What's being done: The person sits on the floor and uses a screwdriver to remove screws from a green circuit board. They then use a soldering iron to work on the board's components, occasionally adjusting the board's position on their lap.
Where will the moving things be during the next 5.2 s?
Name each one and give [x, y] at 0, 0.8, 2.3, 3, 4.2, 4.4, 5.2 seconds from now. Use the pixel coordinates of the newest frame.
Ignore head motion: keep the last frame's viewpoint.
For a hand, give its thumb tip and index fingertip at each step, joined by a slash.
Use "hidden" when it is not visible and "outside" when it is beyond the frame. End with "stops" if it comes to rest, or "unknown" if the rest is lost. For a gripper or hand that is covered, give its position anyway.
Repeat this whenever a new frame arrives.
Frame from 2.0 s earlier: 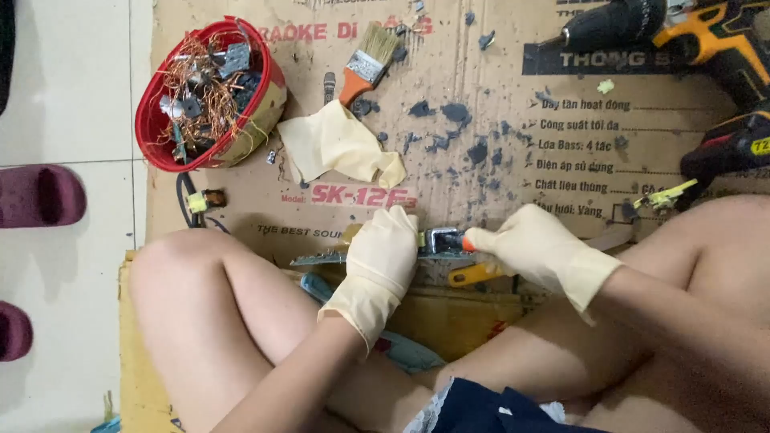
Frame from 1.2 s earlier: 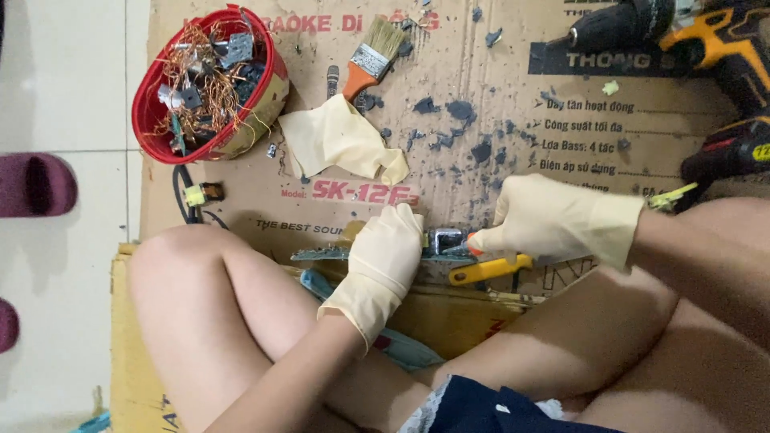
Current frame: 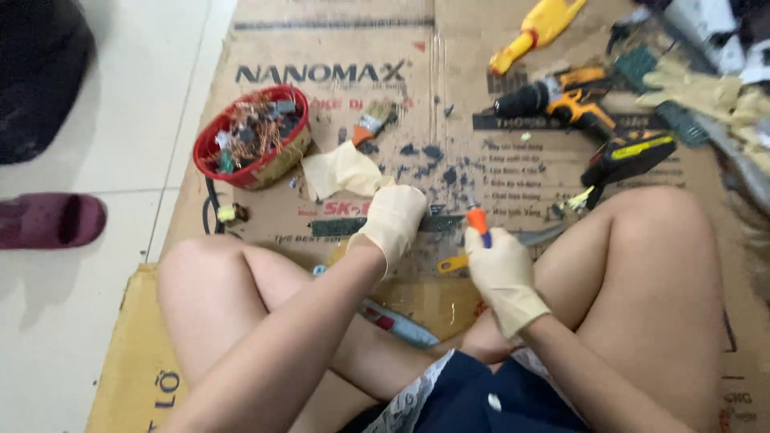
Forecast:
green circuit board: [351, 226] [352, 245] [419, 269] [400, 331] stops
orange and blue screwdriver: [478, 221] [499, 181] [462, 256] [435, 274] [431, 277] stops
left hand: [410, 205]/[414, 211] [417, 192]/[420, 199] [414, 259]/[395, 237] [414, 232]/[430, 228] [382, 223]/[396, 216] [373, 220]/[390, 215] [360, 201]/[378, 202]
right hand: [468, 233]/[479, 251] [488, 196]/[494, 210] [464, 273]/[472, 275] [437, 272]/[431, 277] [424, 279]/[420, 267] [420, 284]/[416, 274] [419, 289]/[419, 276]

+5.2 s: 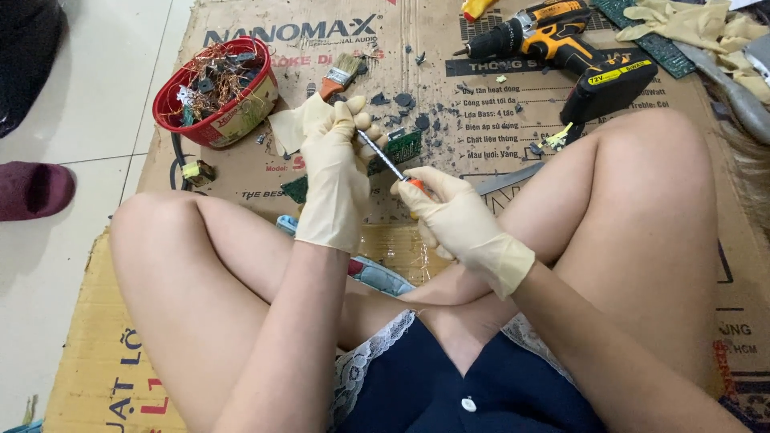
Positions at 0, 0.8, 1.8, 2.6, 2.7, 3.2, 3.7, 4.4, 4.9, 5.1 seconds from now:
left hand: [336, 98]/[355, 103] [354, 110]/[375, 116] [386, 146]/[393, 152] [321, 133]/[330, 137] [315, 133]/[322, 135] [341, 121]/[350, 127] [356, 127]/[364, 130] [357, 135]/[365, 136] [353, 143]/[367, 143] [360, 148]/[371, 147]
right hand: [400, 180]/[400, 174] [412, 178]/[411, 172] [408, 186]/[410, 214] [401, 190]/[404, 170] [400, 194]/[398, 181] [394, 206]/[401, 186] [401, 209]/[411, 181] [404, 195]/[402, 187] [399, 205]/[400, 191] [403, 206]/[406, 186]

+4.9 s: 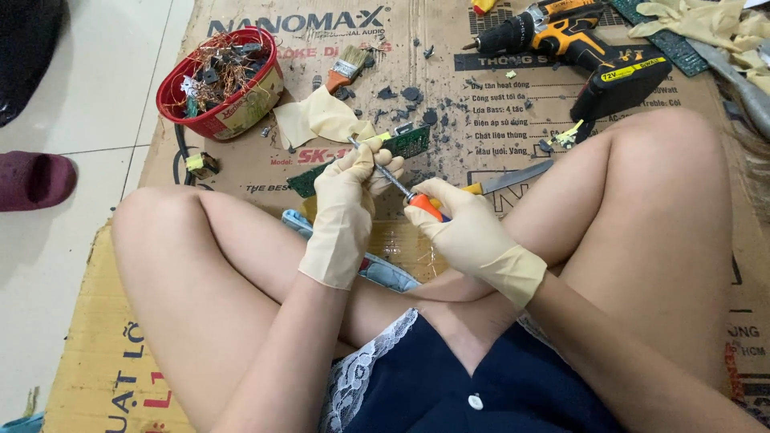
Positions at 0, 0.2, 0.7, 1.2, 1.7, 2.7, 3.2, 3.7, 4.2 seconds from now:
left hand: [360, 144]/[373, 143] [366, 149]/[377, 148] [363, 152]/[376, 151] [396, 159]/[413, 162] [414, 173]/[419, 169] [357, 131]/[354, 141] [338, 139]/[345, 144] [370, 147]/[377, 149] [385, 160]/[394, 160]
right hand: [407, 210]/[407, 195] [410, 211]/[414, 189] [404, 216]/[410, 192] [414, 193]/[416, 223] [414, 206]/[425, 196] [413, 217]/[422, 201] [413, 222]/[426, 203] [419, 211]/[419, 234] [412, 225]/[415, 188]

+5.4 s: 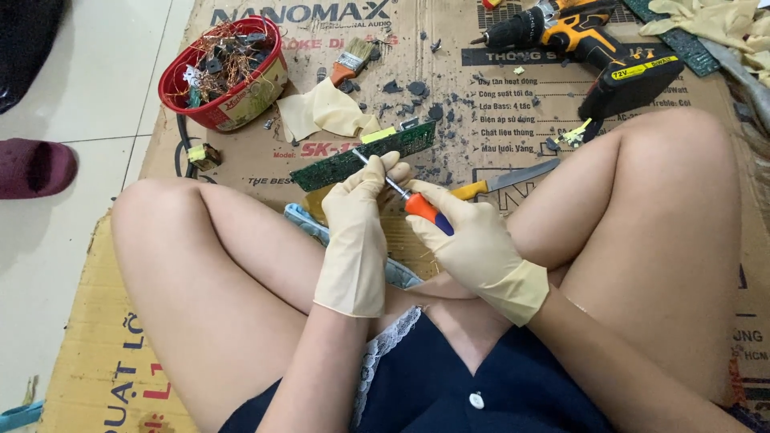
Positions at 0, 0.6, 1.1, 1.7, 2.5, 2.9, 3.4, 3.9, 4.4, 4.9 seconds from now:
orange and blue screwdriver: [414, 202] [413, 207] [415, 205] [420, 195] [426, 204] [422, 209] [419, 208] [423, 212] [427, 220] [429, 213]
left hand: [371, 154]/[388, 156] [360, 154]/[377, 157] [365, 148]/[383, 151] [350, 150]/[398, 146] [399, 180]/[414, 172] [405, 163]/[402, 162] [360, 163]/[364, 165] [384, 162]/[385, 162] [394, 174]/[398, 171] [393, 163]/[401, 158]
right hand: [411, 216]/[415, 182] [407, 222]/[404, 187] [414, 219]/[411, 181] [418, 213]/[422, 186] [423, 211]/[429, 249] [412, 226]/[424, 207] [414, 222]/[423, 189] [414, 217]/[418, 238] [416, 227]/[422, 238] [414, 225]/[434, 196]

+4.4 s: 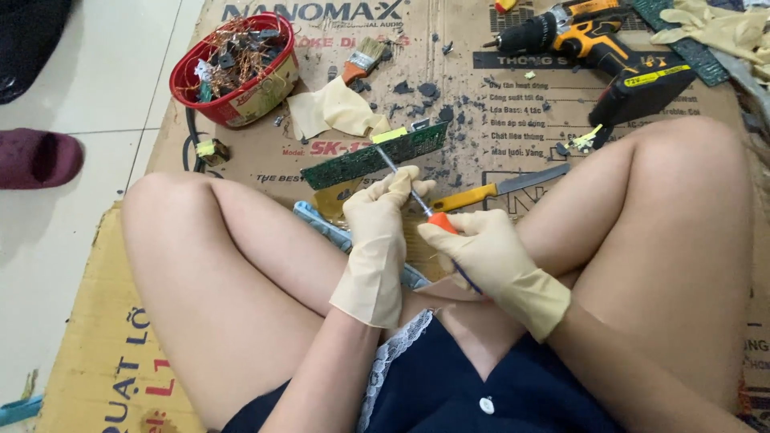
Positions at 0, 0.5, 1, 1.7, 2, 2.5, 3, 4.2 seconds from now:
green circuit board: [373, 155] [373, 155] [373, 155] [373, 155] [373, 155] [398, 145] [398, 178] [384, 166]
orange and blue screwdriver: [437, 220] [440, 213] [442, 221] [438, 208] [440, 206] [458, 193] [486, 186] [453, 172]
left hand: [405, 173]/[409, 170] [404, 162]/[412, 157] [424, 170]/[427, 167] [396, 155]/[408, 148] [398, 154]/[411, 151] [374, 126]/[372, 134] [393, 187]/[376, 183] [387, 179]/[376, 146]
right hand: [427, 227]/[432, 238] [425, 224]/[446, 196] [425, 229]/[441, 210] [427, 211]/[440, 196] [428, 213]/[443, 184] [438, 191]/[446, 219] [479, 177]/[477, 188] [445, 181]/[457, 180]

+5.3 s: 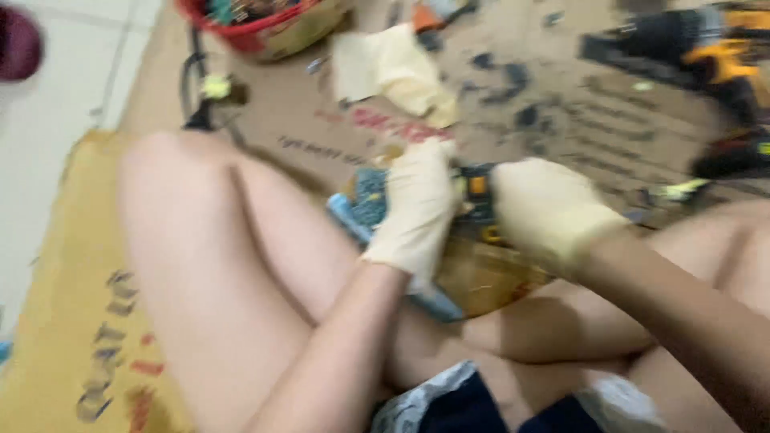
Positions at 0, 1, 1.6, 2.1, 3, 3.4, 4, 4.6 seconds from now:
green circuit board: [464, 195] [378, 231] stops
orange and blue screwdriver: hidden [540, 255] [531, 339] [525, 334] [513, 330] [512, 323] [518, 322] [517, 330]
left hand: [463, 197]/[454, 156] [524, 219]/[531, 206] [470, 240]/[483, 237] [500, 278]/[515, 261] [471, 249]/[477, 225] [487, 276]/[496, 254] [496, 274]/[508, 263] [488, 266]/[497, 254]
right hand: [506, 215]/[516, 211] [531, 280]/[539, 250] [532, 379]/[547, 327] [527, 365]/[544, 318] [518, 371]/[532, 324] [513, 353]/[536, 312] [518, 360]/[537, 313] [517, 363]/[543, 320]

